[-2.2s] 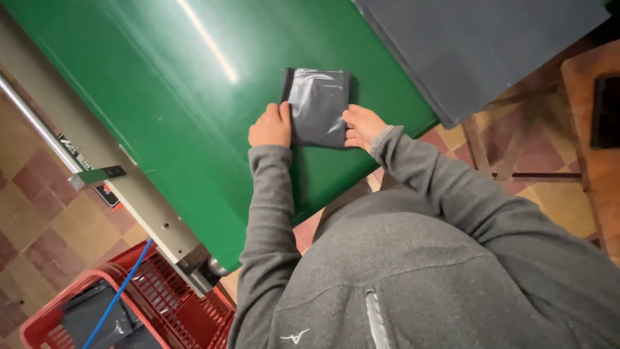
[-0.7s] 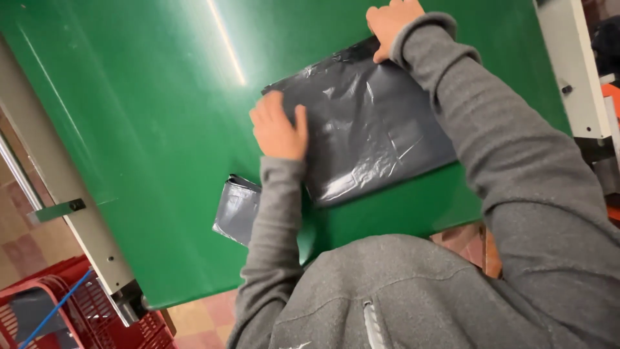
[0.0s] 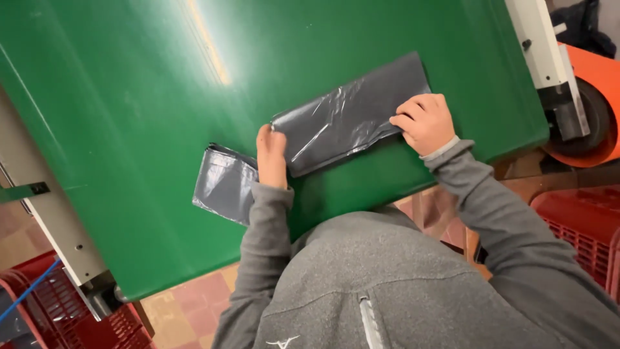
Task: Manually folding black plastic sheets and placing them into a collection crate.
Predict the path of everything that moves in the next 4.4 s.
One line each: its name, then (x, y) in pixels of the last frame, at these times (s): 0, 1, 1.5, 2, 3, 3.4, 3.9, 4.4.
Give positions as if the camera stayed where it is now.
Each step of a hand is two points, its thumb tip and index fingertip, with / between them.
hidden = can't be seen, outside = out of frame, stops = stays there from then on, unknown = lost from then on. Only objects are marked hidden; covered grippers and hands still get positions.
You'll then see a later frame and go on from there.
black plastic sheet: (227, 184) (227, 184) (255, 192) hidden hidden hidden hidden hidden
black plastic sheet: (349, 114) (399, 107) (264, 168) (253, 164) outside outside outside hidden
left hand: (274, 136)/(274, 121) (376, 97)/(357, 87) (229, 179)/(213, 175) (227, 160)/(204, 146) (492, 341)/(519, 346) (521, 336)/(548, 339) (511, 337)/(527, 328) (348, 266)/(342, 254)
right hand: (404, 126)/(394, 120) (416, 130)/(414, 129) (279, 191)/(284, 166) (250, 184)/(268, 145) outside outside outside outside

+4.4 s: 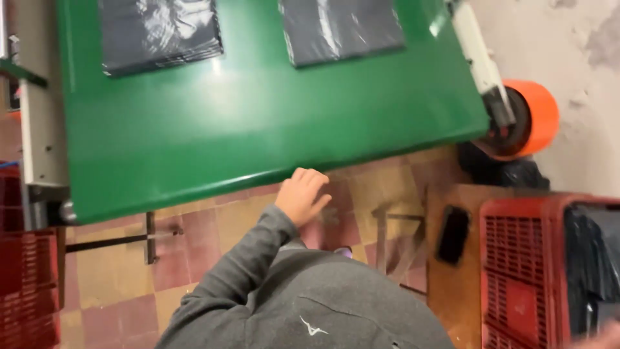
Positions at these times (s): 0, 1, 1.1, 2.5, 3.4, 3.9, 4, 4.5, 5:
black plastic sheet: (160, 31) (122, 76) (120, 69) (185, 46) (40, 220) outside outside (78, 237) (222, 112)
left hand: (327, 197)/(324, 182) (187, 174)/(183, 156) (164, 189)/(164, 175) (161, 51)/(195, 57) (78, 215)/(51, 190) (6, 309)/outside (24, 296)/(18, 274) (103, 243)/(103, 233) (208, 105)/(195, 110)
right hand: (579, 290)/(578, 281) (244, 147)/(252, 115) (255, 156)/(259, 121) (220, 27)/(217, 21) (117, 193)/(123, 179) (59, 256)/(61, 242) (57, 253)/(64, 243) (128, 276)/(129, 266) (258, 133)/(254, 133)

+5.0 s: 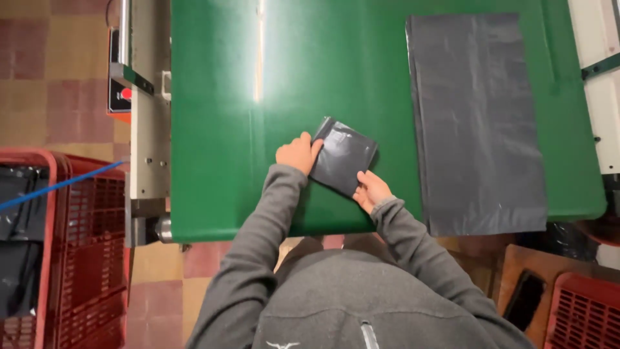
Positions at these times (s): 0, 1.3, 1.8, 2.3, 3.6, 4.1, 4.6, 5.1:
black plastic sheet: (342, 157) (331, 147) (331, 147) (331, 147) (331, 147) (331, 147) (355, 155) hidden
black plastic sheet: (475, 124) (446, 104) (403, 52) (433, 104) (477, 130) (492, 126) (354, 137) (353, 146)
left hand: (322, 143)/(306, 144) (394, 64)/(386, 75) (416, 69)/(418, 59) (392, 69)/(415, 87) (477, 119)/(462, 136) (486, 109)/(475, 102) (340, 126)/(325, 126) (343, 135)/(329, 124)
right hand: (361, 174)/(357, 172) (494, 54)/(498, 43) unknown

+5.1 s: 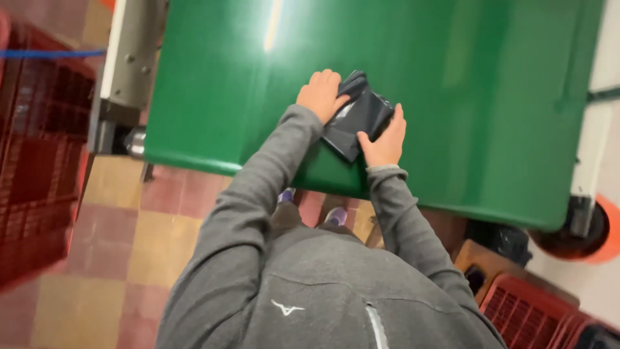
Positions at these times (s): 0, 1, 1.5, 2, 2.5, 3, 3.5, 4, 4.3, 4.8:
black plastic sheet: (356, 116) outside outside hidden hidden hidden hidden hidden hidden hidden
black plastic sheet: hidden hidden (474, 125) (291, 108) (271, 49) (299, 90) (340, 40) (344, 35) (338, 21) (316, 60)
left hand: (349, 101)/(338, 84) outside (446, 330)/(451, 309) (328, 196)/(317, 160) (281, 160)/(284, 139) (239, 177)/(241, 165) outside outside (309, 9)/(324, 17) (254, 45)/(254, 35)
right hand: (361, 134)/(401, 106) outside outside (410, 221)/(405, 206) (334, 106)/(336, 121) (378, 191)/(377, 174) (418, 3)/(399, 22) (368, 9)/outside (378, 1)/outside (360, 105)/(356, 96)

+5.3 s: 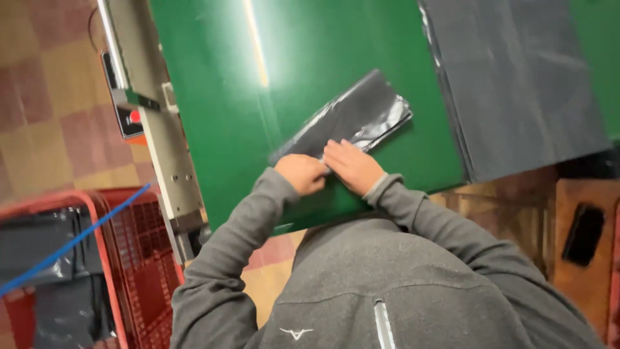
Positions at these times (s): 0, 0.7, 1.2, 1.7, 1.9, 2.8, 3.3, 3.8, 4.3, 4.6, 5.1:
black plastic sheet: (344, 124) (377, 116) (367, 114) (367, 114) (367, 114) (367, 114) (367, 114) (367, 114) (367, 114) (377, 116) hidden
black plastic sheet: (513, 78) (513, 78) (513, 49) (530, 76) (488, 76) (502, 91) (510, 101) (524, 104) (476, 103) (377, 99) (393, 117)
left hand: (319, 172)/(317, 166) (354, 114)/(336, 104) (469, 181)/(484, 155) (481, 90)/(472, 94) (430, 36)/(423, 34) (409, 96)/(416, 92) (468, 167)/(464, 163) (520, 83)/(497, 83) (464, 101)/(454, 89) (360, 82)/(344, 76) (392, 99)/(384, 89)
right hand: (342, 165)/(329, 152) (401, 161)/(398, 151) (516, 167)/(524, 129) outside (541, 6)/outside (561, 100)/(557, 90) (513, 148)/(506, 128) (533, 131)/(529, 130) (477, 121)/(484, 98) (395, 116)/(405, 92) (416, 125)/(459, 74)

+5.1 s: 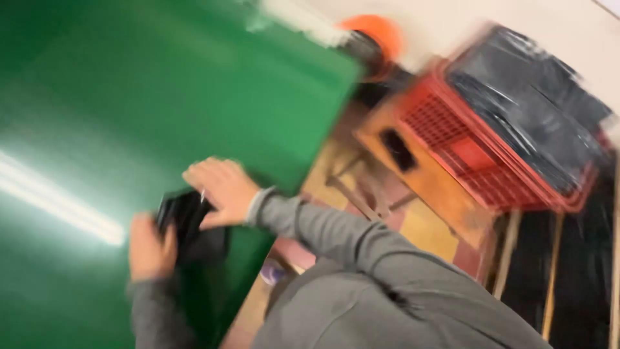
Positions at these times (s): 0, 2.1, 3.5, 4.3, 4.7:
black plastic sheet: hidden outside outside (91, 248) (62, 262)
left hand: (173, 222)/(161, 220) (328, 251)/(317, 243) outside (22, 283)/(9, 294) (87, 255)/(76, 255)
right hand: (206, 225)/(192, 173) (415, 116)/(400, 112) (244, 260)/(228, 255) (88, 184)/(73, 159) (96, 196)/(80, 186)

